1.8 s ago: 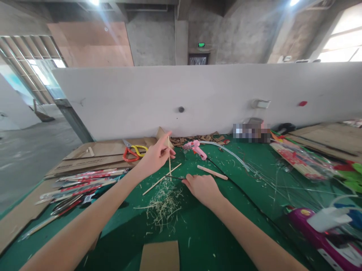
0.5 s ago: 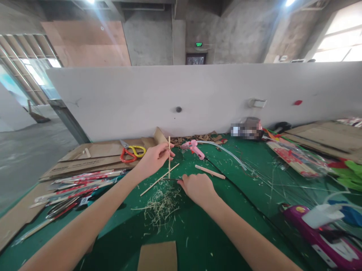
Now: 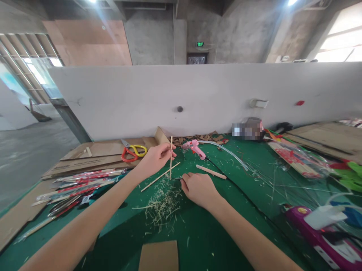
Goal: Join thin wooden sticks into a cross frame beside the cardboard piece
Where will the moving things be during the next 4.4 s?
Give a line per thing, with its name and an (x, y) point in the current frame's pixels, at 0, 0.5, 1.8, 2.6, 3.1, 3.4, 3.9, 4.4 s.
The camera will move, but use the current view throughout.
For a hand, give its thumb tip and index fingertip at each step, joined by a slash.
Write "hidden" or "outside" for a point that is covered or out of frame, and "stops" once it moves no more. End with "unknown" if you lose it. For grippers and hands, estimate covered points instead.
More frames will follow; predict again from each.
short thin wooden stick: (171, 157) (172, 157) (161, 169) (165, 155) (162, 151) (166, 151) (166, 161) (165, 161)
left hand: (172, 151)/(176, 150) (172, 151)/(176, 152) (158, 174)/(157, 175) (164, 157)/(161, 155) (161, 154)/(159, 152) (163, 154)/(162, 153) (162, 161)/(161, 161) (165, 163)/(164, 162)
right hand: (183, 180)/(187, 182) (181, 180)/(185, 183) (180, 186)/(184, 189) stops

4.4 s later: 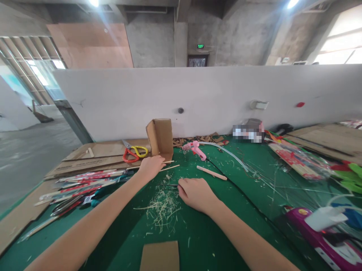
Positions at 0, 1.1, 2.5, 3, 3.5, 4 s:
small craft knife: (175, 185) (171, 184) (175, 173) (175, 174) (172, 172) (173, 180)
left hand: (166, 164)/(165, 163) (171, 146)/(175, 149) (173, 152)/(174, 152) (171, 152)/(174, 152) (169, 150)/(172, 152) (168, 149)/(168, 137)
right hand: (181, 187)/(183, 189) (178, 185)/(184, 186) (188, 180)/(179, 172) (188, 179)/(180, 171) (189, 181)/(177, 172) (188, 182)/(178, 174)

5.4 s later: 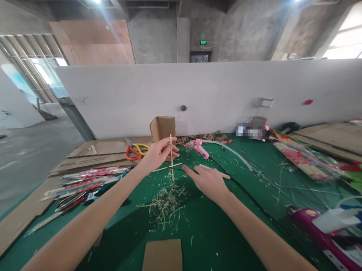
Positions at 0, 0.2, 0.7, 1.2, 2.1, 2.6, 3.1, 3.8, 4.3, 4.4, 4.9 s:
small craft knife: (180, 169) (179, 177) (179, 178) (179, 175) (180, 167) (180, 167) (178, 169) (180, 170) (181, 171) (181, 171) (182, 177)
right hand: (197, 176)/(185, 168) (192, 178)/(184, 172) (192, 178)/(184, 172) (192, 177)/(184, 170) (197, 174)/(185, 165) (197, 176)/(185, 167) (197, 177)/(184, 168) (195, 174)/(186, 167) (190, 173)/(191, 174) (189, 173)/(191, 174) (187, 177)/(193, 179)

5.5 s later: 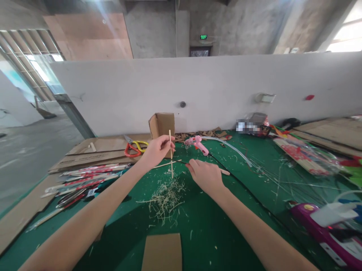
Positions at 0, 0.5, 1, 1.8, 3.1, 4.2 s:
small craft knife: (182, 163) (182, 163) (180, 164) (175, 172) (174, 170) (175, 175)
right hand: (189, 167)/(194, 169) (189, 165)/(194, 168) (187, 167)/(192, 170) (180, 170)/(185, 171) (179, 170)/(184, 171) (180, 173)/(186, 174)

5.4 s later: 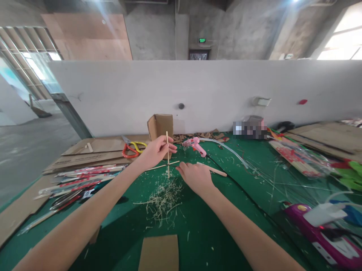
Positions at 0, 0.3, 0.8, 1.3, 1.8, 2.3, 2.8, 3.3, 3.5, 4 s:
small craft knife: (174, 167) (173, 172) (175, 164) (175, 166) (172, 173) (171, 168) (173, 163) (172, 174) (172, 163) (170, 174)

